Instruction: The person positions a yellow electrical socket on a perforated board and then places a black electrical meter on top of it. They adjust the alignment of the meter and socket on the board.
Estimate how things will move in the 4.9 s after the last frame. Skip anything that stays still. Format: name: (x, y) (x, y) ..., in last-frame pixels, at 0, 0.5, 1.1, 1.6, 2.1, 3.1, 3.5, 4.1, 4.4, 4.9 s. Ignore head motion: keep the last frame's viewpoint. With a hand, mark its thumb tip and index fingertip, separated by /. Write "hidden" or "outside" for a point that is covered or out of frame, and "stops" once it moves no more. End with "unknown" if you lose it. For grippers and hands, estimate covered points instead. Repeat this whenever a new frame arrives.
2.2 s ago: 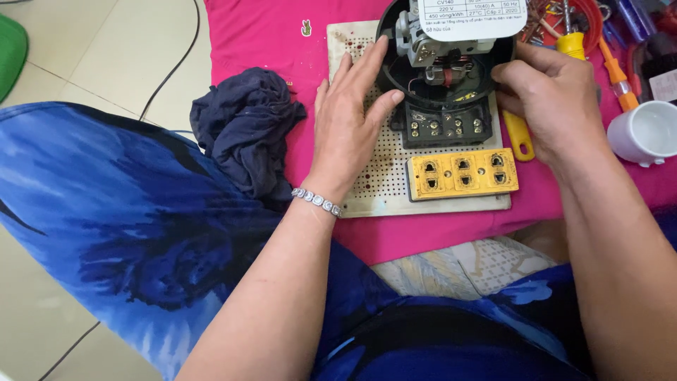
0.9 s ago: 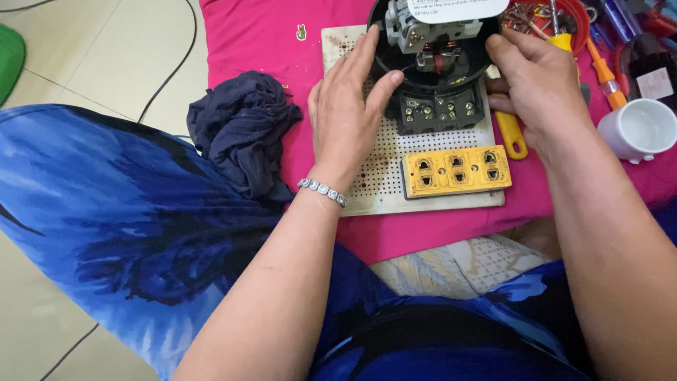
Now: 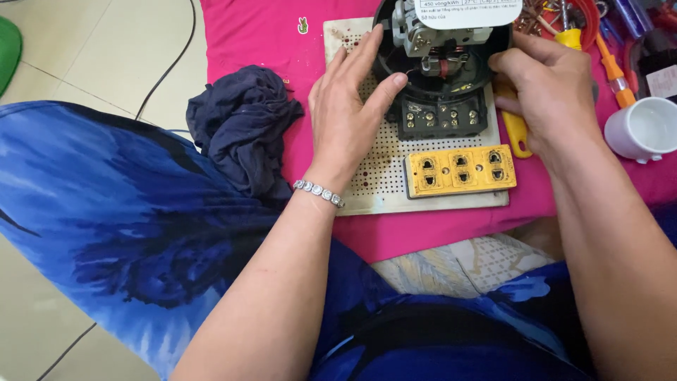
perforated board with mounted electric meter and yellow socket: (419, 103) (419, 103) (419, 103) (419, 103) (419, 103) (420, 114) (421, 105) (423, 96) (429, 75) (435, 76)
left hand: (403, 81)/(381, 30) (404, 84)/(382, 32) (408, 86)/(385, 33) (403, 77)/(384, 33) (366, 72)/(349, 47) (396, 55)/(337, 70) (377, 45)/(326, 51) (375, 44)/(321, 34) (379, 31)/(320, 4) (379, 37)/outside
right hand: (501, 61)/(502, 36) (501, 63)/(501, 40) (503, 65)/(510, 41) (501, 64)/(500, 42) (522, 50)/(503, 55) (487, 87)/(491, 98) (492, 84)/(490, 83) (494, 78)/(491, 46) (513, 49)/(515, 13) (518, 55)/(527, 11)

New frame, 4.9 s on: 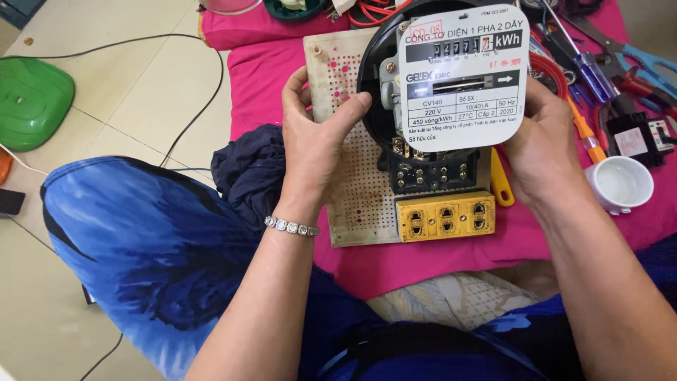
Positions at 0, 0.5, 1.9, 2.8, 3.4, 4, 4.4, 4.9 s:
perforated board with mounted electric meter and yellow socket: (407, 132) (407, 134) (398, 131) (396, 131) stops
left hand: (360, 104)/(315, 71) (363, 110)/(312, 69) (354, 95)/(311, 70) (354, 94)/(310, 71) (351, 91)/(308, 77) (349, 84)/(304, 83) (348, 84)/(301, 84) (346, 86)/(303, 88)
right hand: (475, 115)/(482, 79) (479, 117)/(484, 82) (464, 108)/(468, 60) (466, 91)/(469, 60) (465, 66)/(468, 62) (467, 59)/(463, 60) (464, 59)/(461, 63) (459, 62)/(455, 62)

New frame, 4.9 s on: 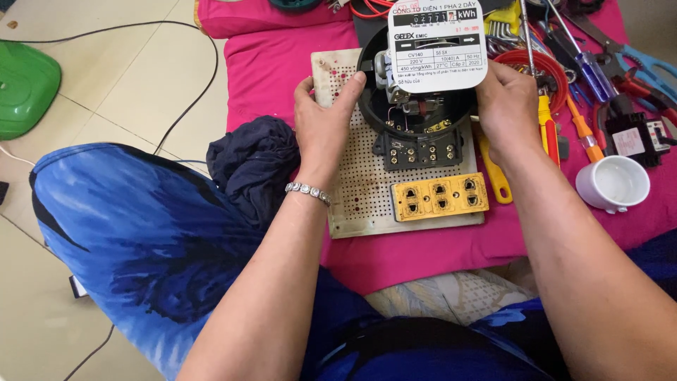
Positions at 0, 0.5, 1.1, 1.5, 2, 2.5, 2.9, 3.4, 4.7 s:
left hand: (359, 80)/(313, 82) (360, 83)/(316, 81) (362, 82)/(313, 84) (360, 84)/(317, 87) (359, 81)/(313, 85) (369, 85)/(314, 86) (361, 82)/(313, 83) (369, 86)/(312, 85) (380, 93)/(313, 64)
right hand: (471, 62)/(467, 62) (473, 57)/(463, 70) (472, 59)/(469, 74) (471, 55)/(464, 74) (470, 55)/(464, 71) (470, 56)/(462, 81) (467, 58)/(462, 70) (467, 53)/(462, 76) (499, 72)/(495, 81)

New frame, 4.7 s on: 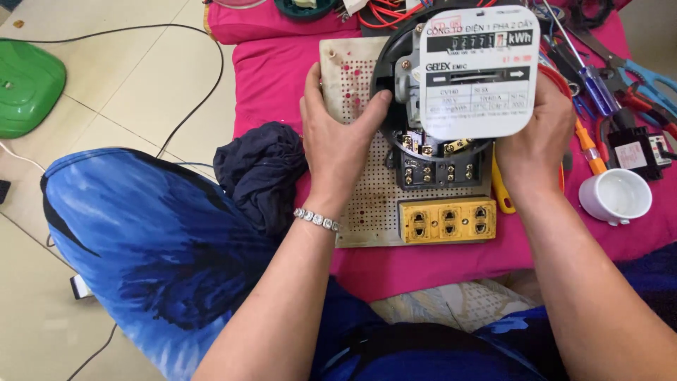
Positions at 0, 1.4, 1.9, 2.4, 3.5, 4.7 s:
left hand: (386, 99)/(317, 68) (388, 107)/(313, 65) (387, 106)/(313, 68) (385, 107)/(313, 68) (384, 97)/(318, 73) (387, 105)/(366, 87)
right hand: (504, 79)/(499, 88) (501, 98)/(505, 79) (503, 95)/(506, 83) (505, 92)/(505, 79) (497, 78)/(498, 64) (478, 89)/(481, 95)

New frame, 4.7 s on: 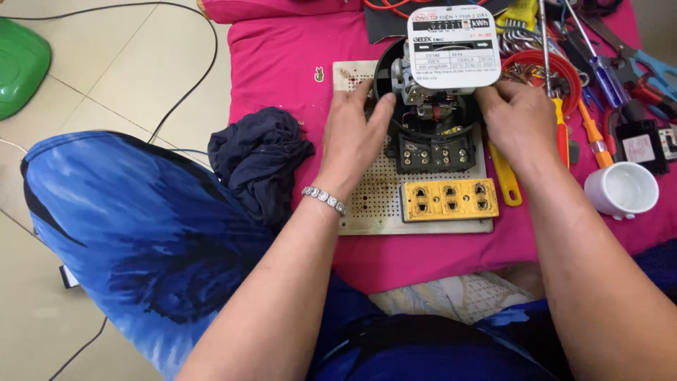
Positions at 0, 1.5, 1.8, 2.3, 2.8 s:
left hand: (390, 99)/(369, 81) (382, 97)/(377, 84) (344, 82)/(337, 75) (327, 118)/(328, 120) (340, 197)/(327, 123)
right hand: (482, 85)/(485, 91) (486, 86)/(486, 97) (482, 85)/(484, 100) (487, 103)/(490, 96) (479, 123)/(479, 116)

